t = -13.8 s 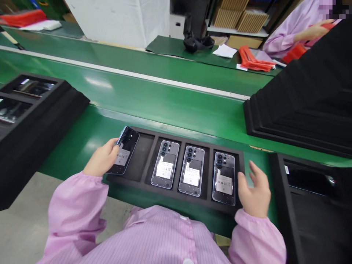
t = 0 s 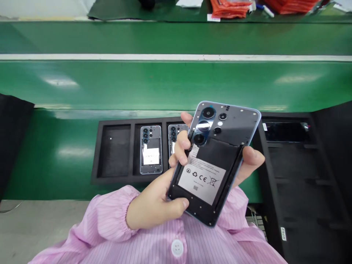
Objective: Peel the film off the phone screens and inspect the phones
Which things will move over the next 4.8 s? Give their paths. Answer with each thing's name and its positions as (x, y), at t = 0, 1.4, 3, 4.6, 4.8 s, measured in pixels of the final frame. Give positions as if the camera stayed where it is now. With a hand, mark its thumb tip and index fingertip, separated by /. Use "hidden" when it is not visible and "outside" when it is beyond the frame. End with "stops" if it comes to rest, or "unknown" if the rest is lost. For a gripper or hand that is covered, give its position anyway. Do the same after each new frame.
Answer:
blue phone with white battery label: (213, 161) (205, 175) (193, 182) (205, 185) (202, 185)
left hand: (188, 202)/(196, 177) (192, 205)/(194, 189) (206, 236)/(201, 192) unknown
right hand: (254, 145)/(193, 113) (245, 142)/(193, 122) unknown

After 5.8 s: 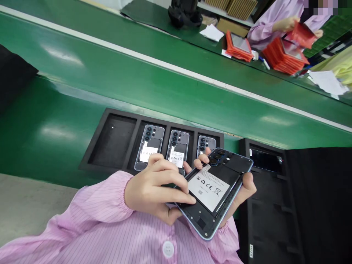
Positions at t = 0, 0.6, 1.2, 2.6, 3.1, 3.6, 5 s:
blue phone with white battery label: (213, 191) (221, 194) (216, 194) (243, 206) (243, 203) (240, 200) (240, 201)
left hand: (183, 205)/(192, 203) (183, 206)/(189, 207) (186, 204)/(194, 200) (181, 198)/(196, 188) (178, 194)/(196, 191) (179, 196)/(197, 191) (168, 206)/(196, 197)
right hand: (253, 173)/(211, 150) (265, 184)/(218, 150) (259, 178)/(215, 153) (333, 257)/(253, 176) unknown

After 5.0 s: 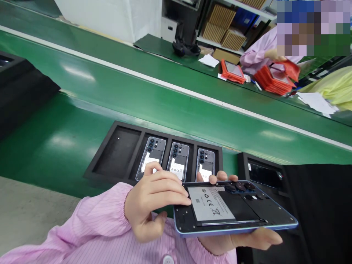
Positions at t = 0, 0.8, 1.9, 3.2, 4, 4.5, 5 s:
blue phone with white battery label: (230, 208) (214, 207) (205, 198) (228, 201) (256, 228) (247, 216) (196, 184)
left hand: (167, 212)/(192, 203) (185, 218)/(187, 219) (189, 212)/(194, 227) (182, 233)/(181, 227) (183, 237)/(184, 240) (187, 236)/(187, 229) (188, 200)/(189, 186)
right hand: (281, 239)/(238, 179) (255, 200)/(217, 160) (229, 182)/(196, 161) unknown

